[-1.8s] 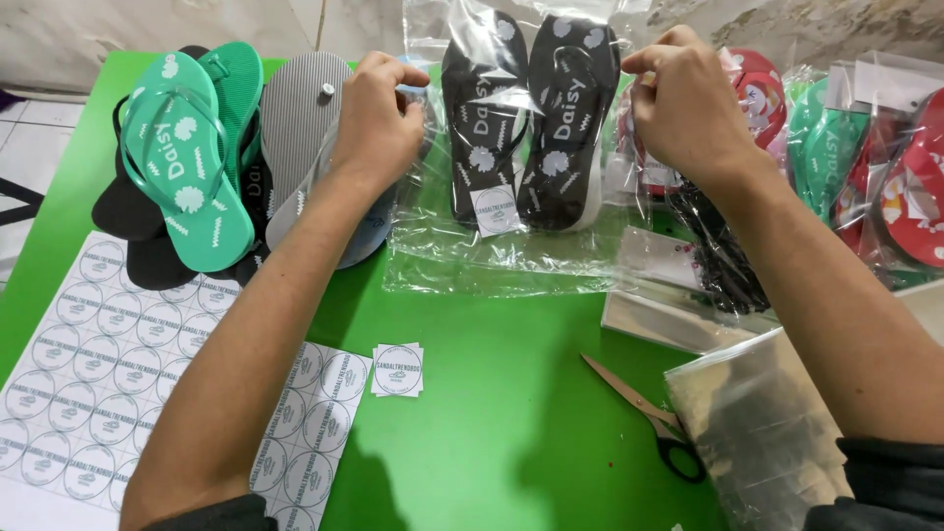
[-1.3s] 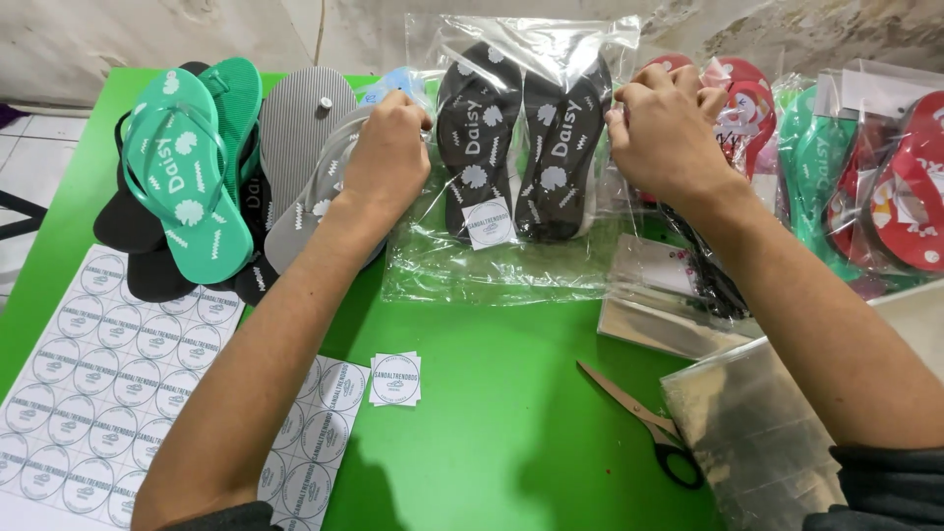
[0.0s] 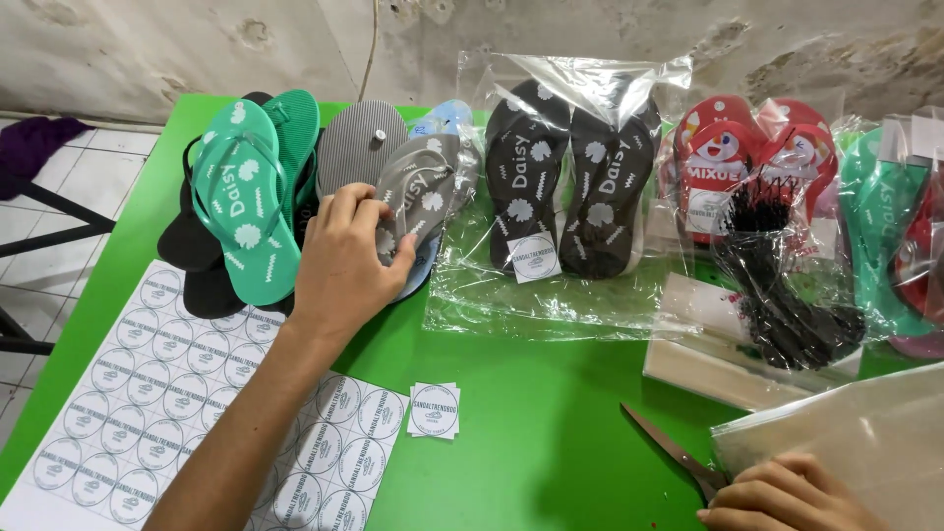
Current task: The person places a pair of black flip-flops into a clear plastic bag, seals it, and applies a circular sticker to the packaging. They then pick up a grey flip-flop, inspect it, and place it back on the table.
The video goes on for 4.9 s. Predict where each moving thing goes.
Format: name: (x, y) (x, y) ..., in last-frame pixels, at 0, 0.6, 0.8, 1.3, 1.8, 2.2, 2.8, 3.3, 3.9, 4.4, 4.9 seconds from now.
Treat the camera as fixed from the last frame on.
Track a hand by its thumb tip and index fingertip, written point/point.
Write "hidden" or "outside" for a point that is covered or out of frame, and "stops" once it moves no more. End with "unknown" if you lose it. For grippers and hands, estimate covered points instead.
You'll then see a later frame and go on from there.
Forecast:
grey Daisy flip-flop: (401, 209) (414, 212) (545, 320) (644, 441) (636, 459) (622, 460) (608, 460) (617, 472) (616, 478) (618, 466) (612, 484)
left hand: (408, 237)/(385, 214) (374, 294)/(371, 245) (464, 387)/(472, 323) (594, 499)/(603, 441) (592, 504)/(582, 465) (597, 510)/(596, 476) (577, 504)/(549, 501) (579, 514)/(557, 509) (583, 525)/(556, 522) (592, 514)/(561, 509) (583, 495)/(583, 447)
right hand: outside/(697, 508) outside/(706, 498) outside/(712, 502) outside/(656, 471) outside/(648, 522) outside/(624, 511) (671, 496)/(682, 457) (700, 511)/(679, 463) (663, 474)/(657, 439) (663, 479)/(653, 428) (639, 500)/(635, 426)

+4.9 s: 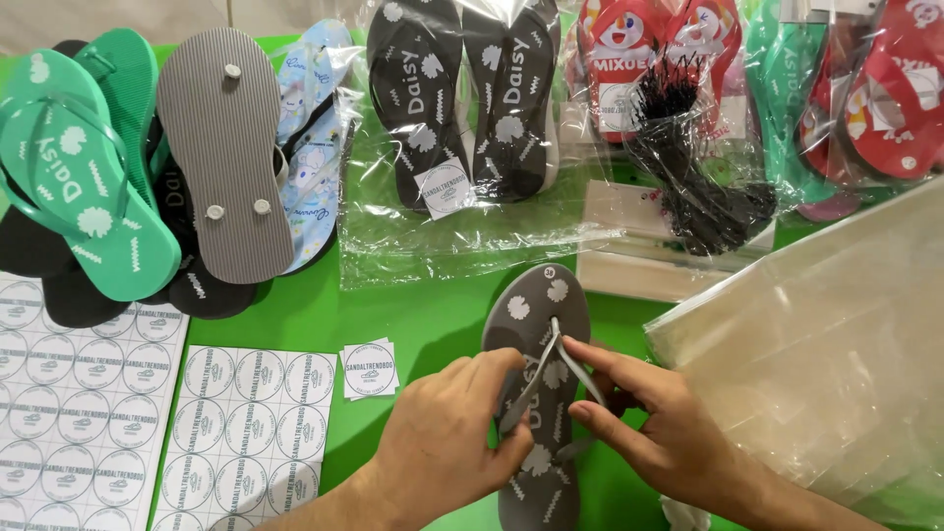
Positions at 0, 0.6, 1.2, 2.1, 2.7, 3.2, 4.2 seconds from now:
left hand: (521, 417)/(515, 370) (498, 370)/(542, 313) (499, 345)/(517, 345) (506, 339)/(513, 343) (529, 341)/(525, 335) (520, 362)/(528, 335) (521, 355)/(519, 333)
right hand: (577, 409)/(566, 340) (567, 387)/(549, 342) (554, 358)/(558, 354) (550, 353)/(546, 333) (547, 347)/(544, 332) (540, 368)/(542, 343) (546, 360)/(547, 336)

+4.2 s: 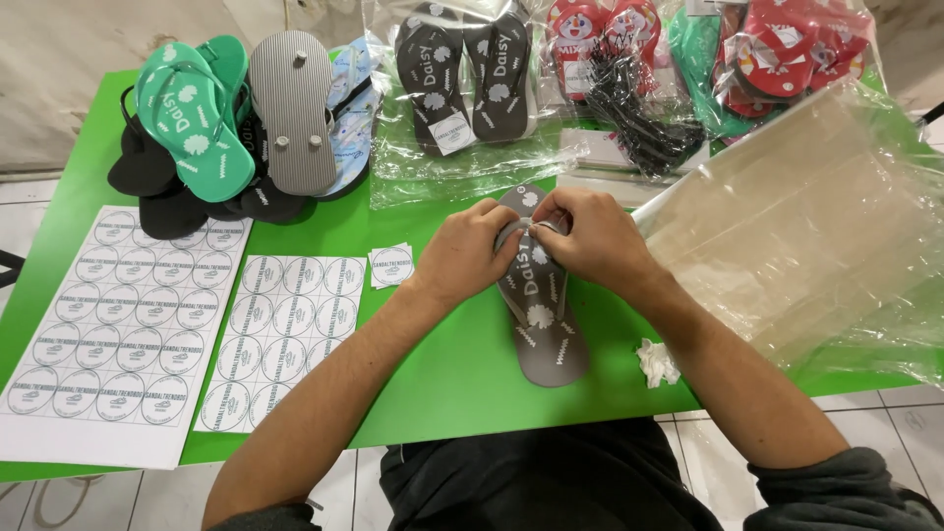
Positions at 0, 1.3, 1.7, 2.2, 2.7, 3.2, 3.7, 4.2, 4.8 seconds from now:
grey Daisy flip-flop: (537, 286) (530, 280) (530, 275) (522, 250) (559, 243) (548, 237) (538, 248) (539, 244) (525, 261)
left hand: (518, 234)/(515, 222) (516, 219)/(521, 208) (517, 210)/(507, 191) (476, 178)/(500, 165) (509, 193)/(473, 139) (504, 188)/(473, 141) (496, 184)/(495, 187) (487, 178)/(489, 177) (456, 156)/(502, 178)
right hand: (536, 232)/(536, 216) (537, 212)/(537, 210) (529, 209)/(528, 202) (545, 188)/(535, 179) (557, 200)/(556, 198) (591, 153)/(541, 187) (566, 160)/(535, 197) (579, 170)/(543, 185) (535, 217)/(511, 201)

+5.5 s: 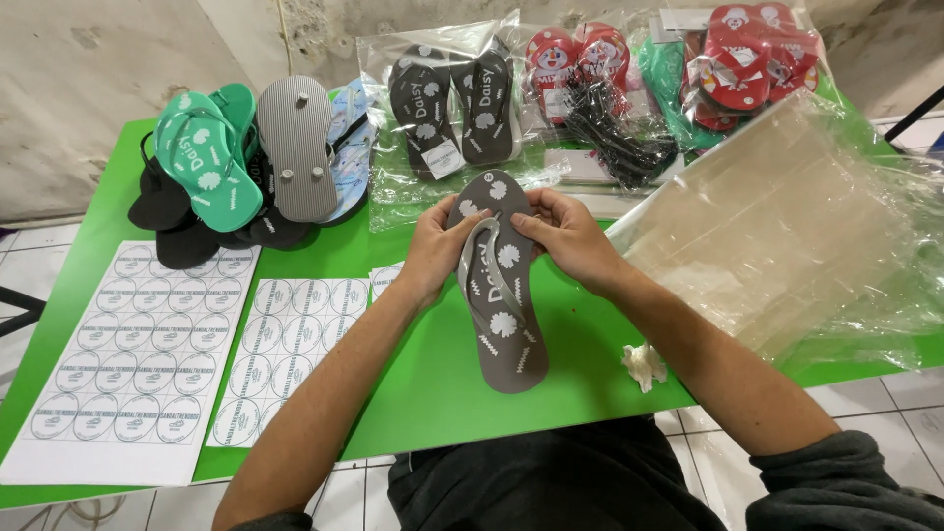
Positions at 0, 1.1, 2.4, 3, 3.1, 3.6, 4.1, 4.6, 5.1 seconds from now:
grey Daisy flip-flop: (499, 280) (476, 300) (475, 315) stops
grey Daisy flip-flop: (298, 149) (295, 141) (521, 135) (525, 174) (518, 189) (509, 249) (506, 256) (517, 259) (517, 259)
left hand: (493, 211)/(490, 207) (368, 179)/(352, 163) (459, 190)/(482, 162) (477, 215)/(505, 192) (472, 209)/(500, 188) (488, 209)/(492, 194) stops
right hand: (510, 219)/(506, 206) (497, 255)/(499, 212) (564, 171)/(538, 170) (558, 176)/(558, 163) (547, 186)/(547, 170) (536, 201)/(527, 180) (536, 206)/(522, 186) (549, 196)/(531, 173) (543, 200)/(526, 179)

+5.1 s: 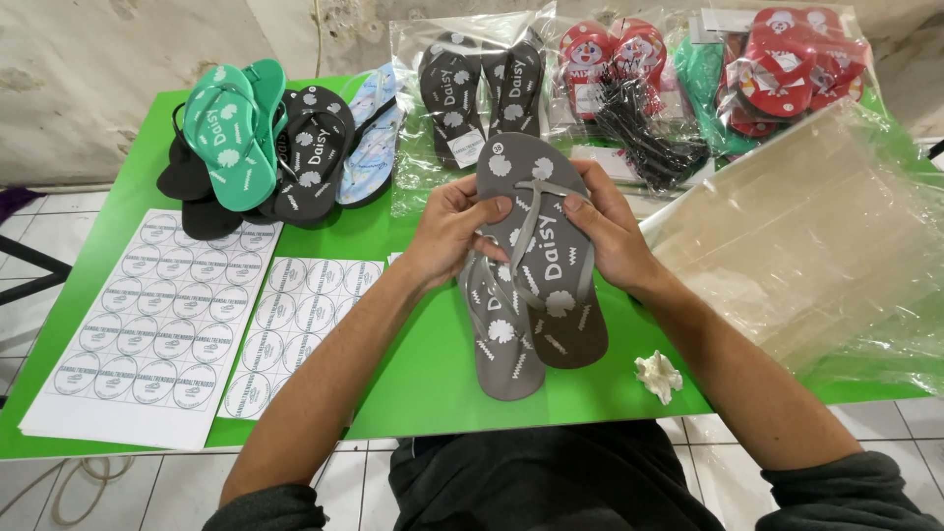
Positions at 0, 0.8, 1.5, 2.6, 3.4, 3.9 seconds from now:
grey Daisy flip-flop: (544, 249) (494, 194) (482, 174) (479, 176) (472, 171) (458, 156)
left hand: (516, 202)/(519, 188) (455, 156)/(451, 154) (517, 220)/(517, 192) (522, 230)/(519, 208) (532, 236)/(529, 192) (494, 209)/(508, 191)
right hand: (570, 194)/(554, 171) (549, 228)/(527, 187) (540, 211)/(540, 191) (537, 216)/(543, 217) (549, 200)/(546, 204) (624, 260)/(607, 261)

